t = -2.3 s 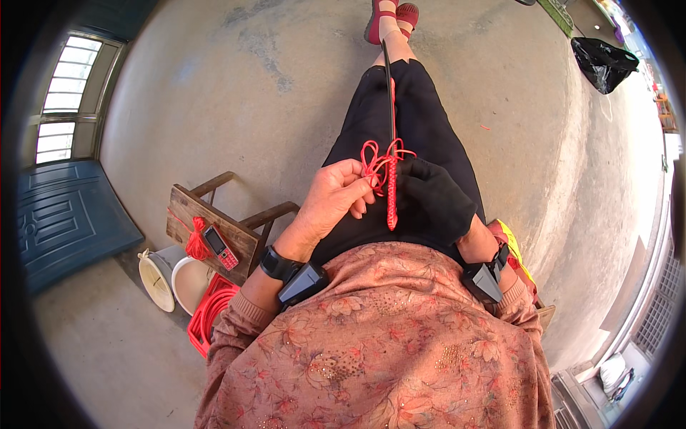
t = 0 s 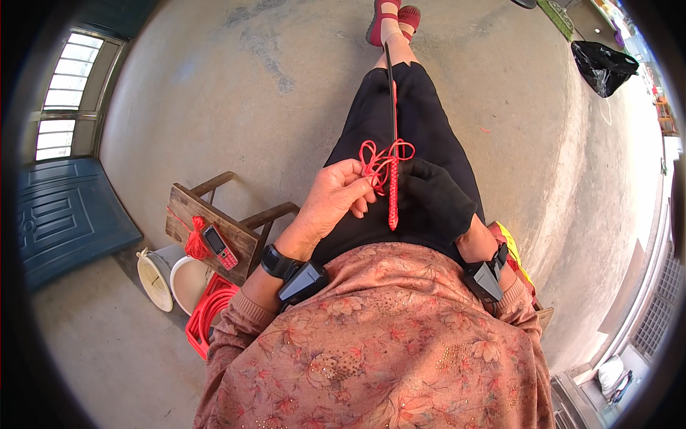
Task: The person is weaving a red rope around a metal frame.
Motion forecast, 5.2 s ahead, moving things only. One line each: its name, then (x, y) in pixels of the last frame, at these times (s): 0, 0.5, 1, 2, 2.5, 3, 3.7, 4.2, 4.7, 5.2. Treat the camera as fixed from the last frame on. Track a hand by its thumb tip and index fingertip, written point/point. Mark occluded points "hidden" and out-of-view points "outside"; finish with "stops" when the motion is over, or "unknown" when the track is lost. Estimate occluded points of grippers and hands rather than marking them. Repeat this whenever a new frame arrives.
red rope bundle: (377, 165) (377, 165) (376, 165) (324, 154) (148, 194) (384, 154) (344, 145) (389, 169) (524, 130) (434, 123)
right hand: (397, 177)/(390, 173) (397, 177)/(391, 173) (398, 176)/(391, 172) (419, 168)/(409, 164) (393, 148)/(389, 120) (440, 140)/(432, 146) (425, 154)/(418, 153) (398, 177)/(397, 174) (547, 124)/(524, 103) (441, 135)/(430, 122)

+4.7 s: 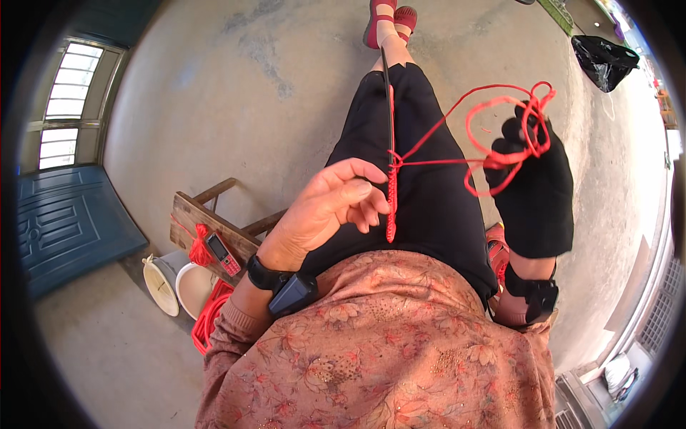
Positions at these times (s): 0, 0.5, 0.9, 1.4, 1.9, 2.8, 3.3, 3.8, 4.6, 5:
red rope bundle: (520, 134) (424, 131) (322, 123) (283, 126) (282, 128) (365, 166) (556, 50) (488, 22) (304, 102) (238, 107)
left hand: (366, 181)/(379, 181) (354, 156)/(367, 140) (289, 123)/(306, 116) (259, 129)/(274, 122) (257, 130)/(272, 126) (368, 164)/(376, 163) (328, 146)/(337, 143) (402, 182)/(417, 170) (252, 102)/(281, 92) (182, 117)/(214, 97)
right hand: (544, 128)/(520, 106) (431, 144)/(421, 130) (410, 141)/(405, 133) (404, 150)/(403, 140) (403, 160)/(384, 141) (377, 172)/(372, 160) (547, 64)/(531, 49) (540, 31)/(513, 11) (400, 179)/(392, 122) (387, 167)/(371, 128)

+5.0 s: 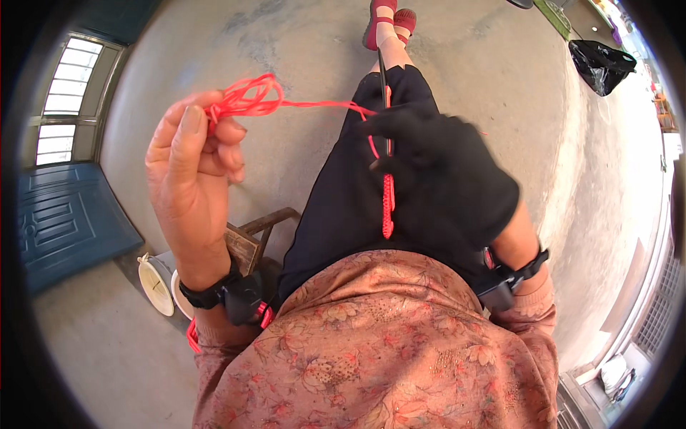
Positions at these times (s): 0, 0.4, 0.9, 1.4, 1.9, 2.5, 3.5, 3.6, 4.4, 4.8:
red rope bundle: (244, 100) (334, 115) (414, 141) (385, 163) (359, 168) (339, 150) (379, 164) (379, 166) (385, 171) (434, 142)
left hand: (187, 108)/(220, 90) (335, 125)/(346, 114) (379, 156)/(384, 152) (379, 173)/(384, 166) (346, 157)/(347, 157) (312, 142)/(314, 133) (388, 189)/(377, 164) (383, 188)/(374, 165) (379, 180)/(383, 170) (347, 155)/(354, 146)
right hand: (388, 165)/(374, 126) (383, 126)/(361, 94) (430, 139)/(431, 134) (390, 177)/(384, 176) (426, 155)/(425, 144) (431, 155)/(427, 140) (420, 171)/(420, 181) (420, 174)/(420, 183) (389, 183)/(389, 180) (467, 135)/(456, 129)

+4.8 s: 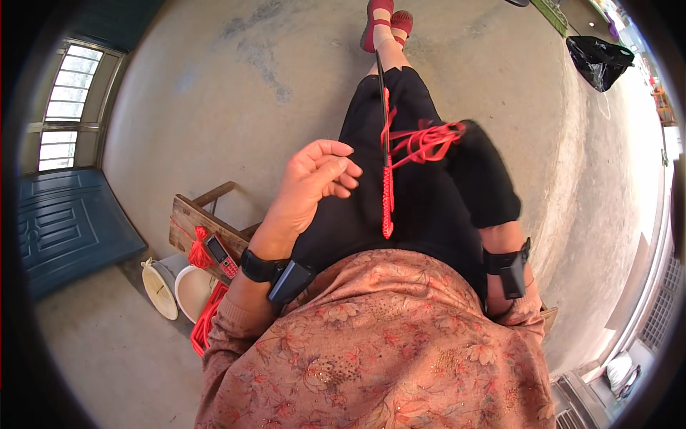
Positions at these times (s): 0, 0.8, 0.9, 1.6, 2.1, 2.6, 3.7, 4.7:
red rope bundle: (431, 142) (529, 225) (450, 208) (364, 228) (363, 234) (394, 224) (438, 201) (468, 206)
metal hanger frame partly wrapped in red: (387, 156) (387, 156) (387, 156) (368, 158) (367, 162) (381, 160) (377, 171) (381, 165)
left hand: (345, 157)/(353, 148) (321, 128)/(371, 130) (309, 143)/(353, 145) (361, 164)/(373, 175) (360, 182)/(371, 190) (331, 204)/(339, 211) (378, 212)/(369, 218) (333, 210)/(344, 229)
right hand: (463, 134)/(452, 128) (519, 226)/(520, 214) (467, 211)/(466, 196) (361, 247)/(371, 229) (364, 250)/(365, 228) (384, 180)/(373, 189) (451, 196)/(450, 173) (478, 206)/(473, 192)

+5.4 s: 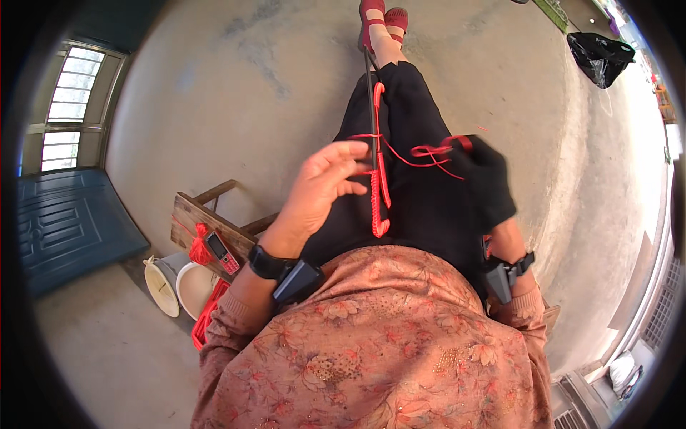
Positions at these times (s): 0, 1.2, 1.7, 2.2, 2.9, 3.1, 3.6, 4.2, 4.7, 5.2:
red rope bundle: (437, 152) (65, 196) (367, 171) (350, 167) (392, 171) (397, 160) (400, 157) (549, 242) (391, 212) (437, 155)
left hand: (356, 158)/(368, 144) (54, 186)/(54, 171) (388, 191)/(374, 177) (351, 173)/(361, 170) (354, 168)/(361, 159) (349, 162)/(356, 156) (351, 167)/(358, 161) (244, 126)/(300, 121) (272, 248)/(280, 256) (329, 139)/(345, 123)
right hand: (449, 149)/(450, 145) (350, 163)/(346, 144) (445, 160)/(410, 187) (418, 159)/(416, 146) (404, 172)/(410, 168) (408, 161)/(412, 156) (413, 143)/(411, 139) (542, 189)/(526, 174) (393, 200)/(377, 200) (434, 161)/(433, 155)

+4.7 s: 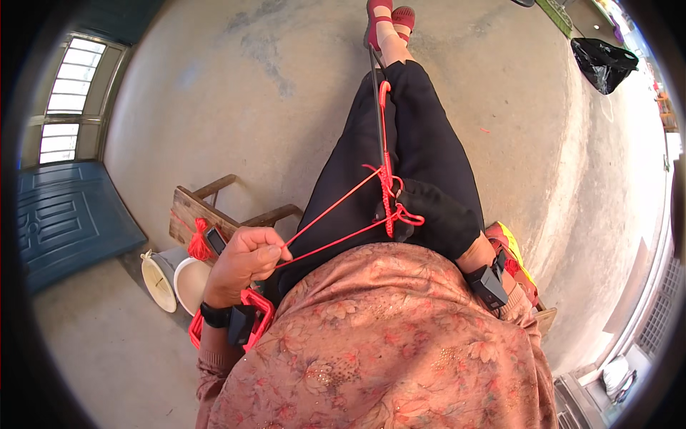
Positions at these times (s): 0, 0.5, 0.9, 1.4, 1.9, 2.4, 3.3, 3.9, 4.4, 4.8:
red rope bundle: (399, 212) (444, 156) (383, 169) (173, 182) (365, 154) (353, 162) (477, 138) (397, 196) (413, 182) (492, 146)
left hand: (277, 246)/(285, 254) (339, 137)/(355, 121) (378, 180)/(380, 176) (118, 146)/(138, 138) (387, 173)/(375, 164) (356, 169)/(363, 158) (358, 174)/(381, 152) (323, 168)/(344, 172) (334, 190)/(356, 197) (346, 193)/(357, 208)
right hand: (400, 200)/(384, 199) (442, 162)/(440, 156) (391, 179)/(389, 165) (368, 163)/(359, 123) (450, 159)/(446, 177) (437, 151)/(435, 142) (491, 125)/(472, 112) (402, 191)/(402, 198) (420, 176)/(418, 188) (495, 208)/(488, 212)

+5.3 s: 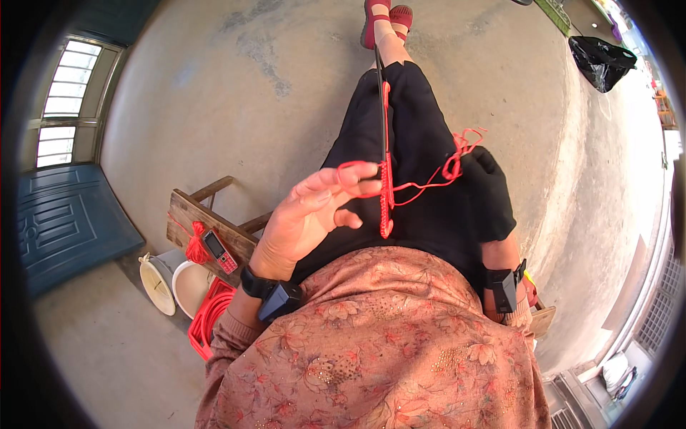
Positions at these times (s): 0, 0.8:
red rope bundle: (457, 157) (405, 179)
left hand: (328, 190)/(353, 180) (366, 184)/(379, 171)
right hand: (464, 155)/(459, 158) (412, 183)/(415, 187)

